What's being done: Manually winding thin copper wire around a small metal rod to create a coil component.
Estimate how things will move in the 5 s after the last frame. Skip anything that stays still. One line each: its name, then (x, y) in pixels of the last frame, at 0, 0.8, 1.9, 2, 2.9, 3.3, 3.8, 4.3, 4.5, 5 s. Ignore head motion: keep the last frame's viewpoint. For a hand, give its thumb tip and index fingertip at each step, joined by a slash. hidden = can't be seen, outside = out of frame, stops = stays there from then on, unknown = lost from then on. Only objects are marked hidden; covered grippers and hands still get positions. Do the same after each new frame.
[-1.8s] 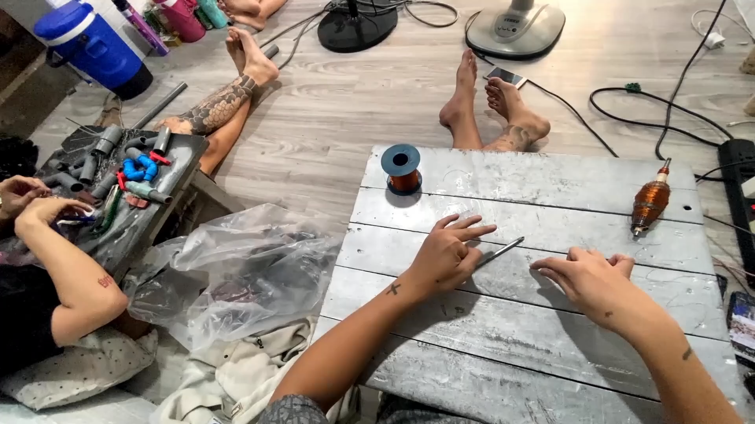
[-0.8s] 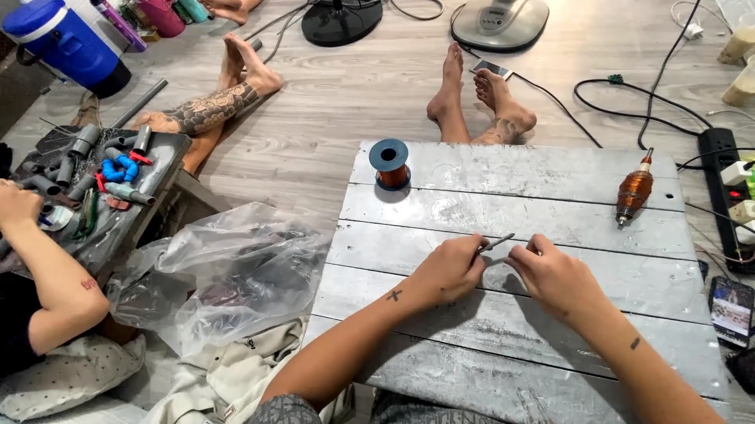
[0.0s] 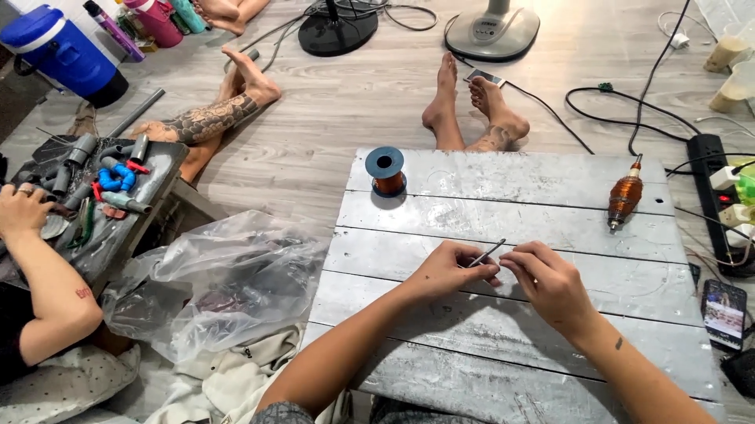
thin metal rod: (481, 258) (471, 254) (487, 253) (487, 253) (486, 255) (492, 261) (494, 261) (498, 265) (481, 277) (489, 271)
left hand: (497, 273)/(497, 271) (484, 263)/(485, 267) (497, 263)/(503, 266) (497, 265)/(503, 266) (490, 265)/(502, 253) (491, 263)/(501, 271) (496, 260)/(495, 282) (502, 261)/(506, 283) stops
right hand: (506, 259)/(505, 258) (517, 263)/(517, 258) (529, 272)/(529, 264) (531, 274)/(531, 265) (517, 277)/(513, 267) (513, 271)/(514, 267) (512, 274)/(512, 270) (527, 271)/(522, 265) stops

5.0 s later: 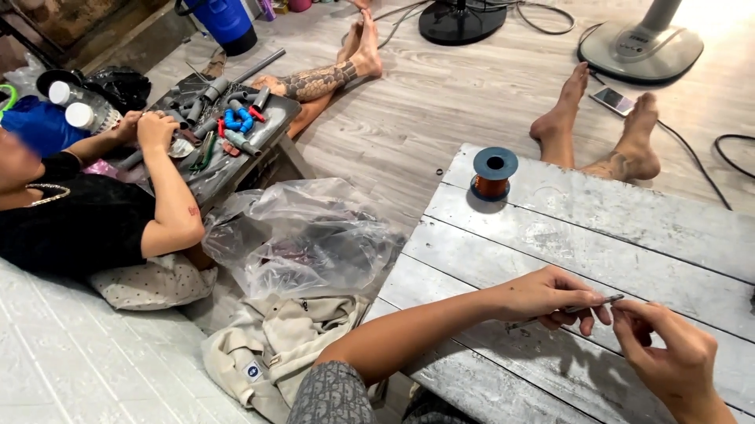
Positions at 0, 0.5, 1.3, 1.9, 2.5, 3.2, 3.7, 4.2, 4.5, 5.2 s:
thin metal rod: (584, 306) (583, 312) (572, 323) (581, 300) (576, 338) (558, 329) (564, 287) (560, 330) (570, 294) (557, 323)
thin copper wire strand: (611, 306) (600, 313) (592, 310) (587, 308) (581, 318) (573, 332) (572, 304) (576, 333) (578, 313) (571, 329)
left hand: (600, 298)/(604, 323) (597, 306)/(584, 329) (576, 333)/(559, 343) (580, 299)/(562, 318) (572, 351)/(553, 363) (562, 347)/(540, 359) (564, 289)/(562, 309) (571, 346)/(557, 363) (572, 293)/(563, 313) (554, 321)/(543, 336)
right hand: (621, 317)/(622, 306) (606, 324)/(604, 315) (592, 330)/(593, 323) (593, 330)/(591, 318) (590, 344)/(592, 338) (581, 326)/(581, 326) (572, 328)/(576, 327) (587, 332)/(586, 329) stops

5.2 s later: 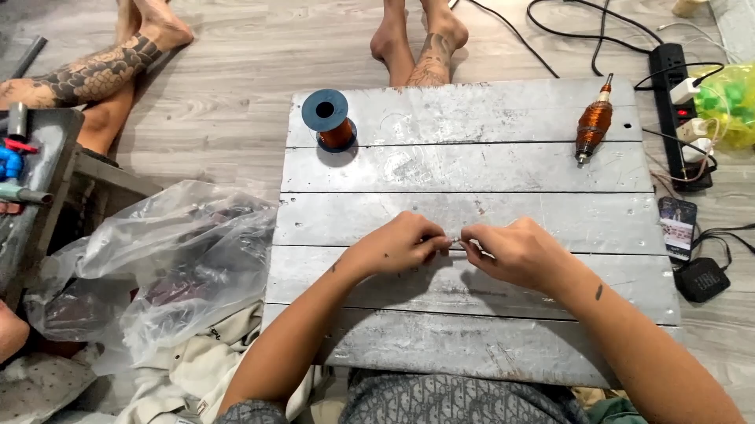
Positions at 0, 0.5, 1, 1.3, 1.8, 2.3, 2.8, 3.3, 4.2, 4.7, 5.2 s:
thin metal rod: (446, 241) (445, 206) (452, 253) (454, 272) (448, 229) (443, 207) (450, 221) (447, 226) (458, 246) (445, 206) (456, 248)
thin copper wire strand: (458, 243) (457, 216) (464, 248) (461, 240) (458, 227) (454, 215) hidden hidden (464, 238) (451, 216) (463, 240)
left hand: (442, 242)/(439, 258) (444, 205)/(443, 222) (461, 258)/(450, 268) (460, 280)/(449, 285) (450, 232)/(443, 246) (445, 207)/(444, 226) (452, 223)/(452, 242) (447, 228)/(442, 240) (453, 251)/(452, 260) (440, 212)/(437, 214) (450, 245)/(446, 246)
right hand: (471, 237)/(467, 240) (464, 238)/(464, 234) (466, 231)/(460, 229) (461, 238)/(450, 232) (473, 235)/(461, 229) (465, 241)/(465, 231) (463, 236)/(463, 233) (462, 239)/(458, 236) (469, 226)/(466, 226) (462, 232)/(461, 229) (471, 222)/(465, 221)

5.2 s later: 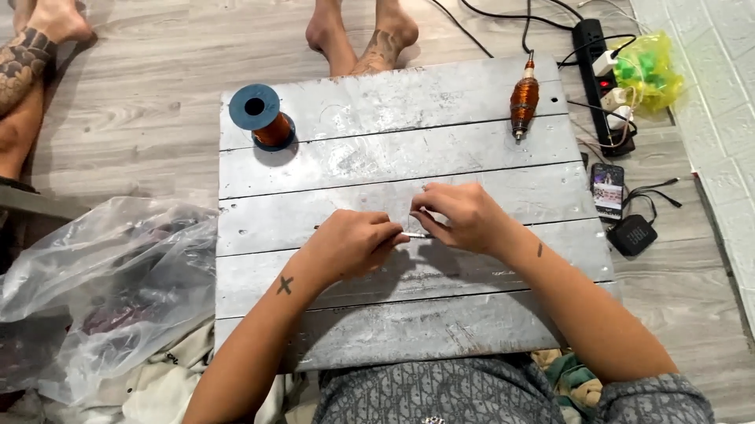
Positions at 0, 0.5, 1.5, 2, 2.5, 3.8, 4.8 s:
thin metal rod: (406, 234) (404, 254) (384, 195) (382, 198) (396, 236) (395, 203) (400, 237)
thin copper wire strand: (412, 225) (409, 239) (391, 207) (392, 209) (404, 227) hidden (406, 228)
left hand: (399, 232)/(396, 234) (400, 250)/(388, 268) (379, 198)/(378, 213) (375, 202)/(376, 214) (388, 234)/(381, 249) (395, 205)/(381, 224) (394, 238)/(377, 248)
right hand: (417, 206)/(411, 206) (409, 212)/(406, 210) (404, 223)/(400, 217) (403, 222)/(399, 220) (410, 212)/(405, 209) (413, 215)/(410, 213) (407, 211)/(402, 211)

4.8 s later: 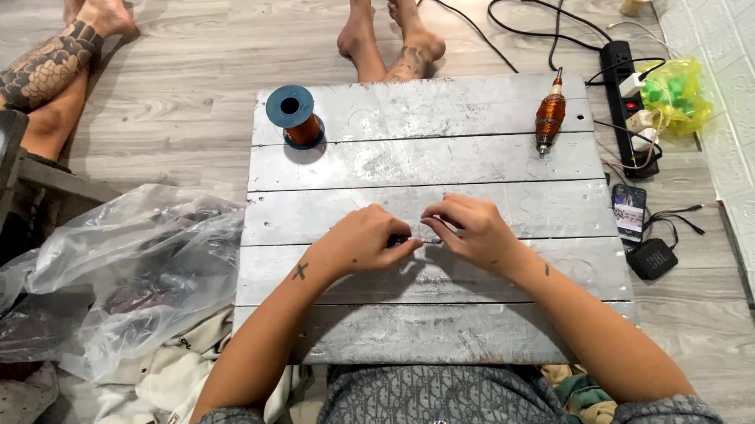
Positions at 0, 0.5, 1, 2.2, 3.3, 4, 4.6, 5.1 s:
thin metal rod: (419, 241) (412, 225) (413, 202) (413, 198) (416, 207) (408, 194) (395, 193) (405, 208)
thin copper wire strand: (425, 233) (422, 225) (419, 212) (422, 206) (427, 210) (418, 203) (408, 207) (413, 224)
left hand: (413, 241)/(395, 251) (411, 229)/(413, 234) (407, 207)/(408, 214) (409, 197)/(410, 206) (417, 208)/(405, 231) (404, 196)/(406, 221) (393, 197)/(389, 217) (399, 210)/(394, 227)
right hand: (427, 217)/(423, 216) (426, 221)/(424, 221) (434, 217)/(424, 221) (433, 215)/(432, 214) (436, 217)/(432, 219) (430, 216)/(429, 219) (420, 230)/(422, 231) (428, 231)/(429, 232)

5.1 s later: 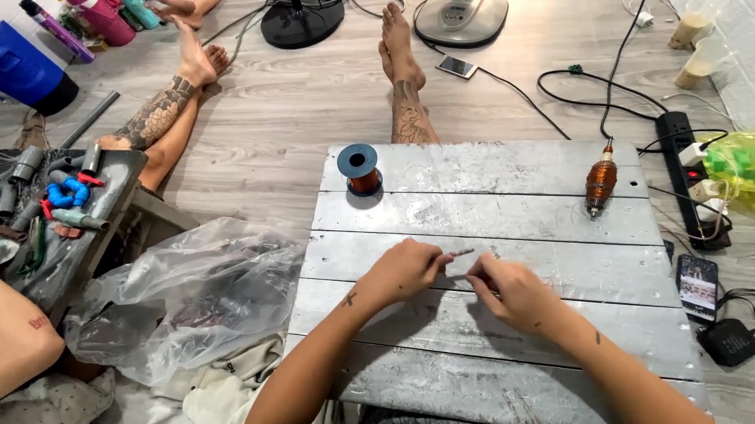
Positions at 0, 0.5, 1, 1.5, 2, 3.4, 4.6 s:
thin metal rod: (451, 256) (459, 280) (472, 299) (463, 249) (462, 253) (471, 270) (321, 160)
thin copper wire strand: (458, 272) (468, 280) (480, 291) (471, 259) (472, 263) (479, 271) hidden
left hand: (445, 257)/(439, 273) (452, 278)/(443, 293) (473, 298)/(463, 316) (461, 250)/(456, 263) (457, 256)/(452, 270) (469, 273)/(459, 279) (302, 149)/(319, 175)
right hand: (473, 281)/(474, 281) (477, 281)/(479, 281) (480, 275)/(477, 271) (480, 274)/(476, 271) (480, 269)/(484, 273) (491, 266)/(485, 266) (615, 169)/(584, 163)

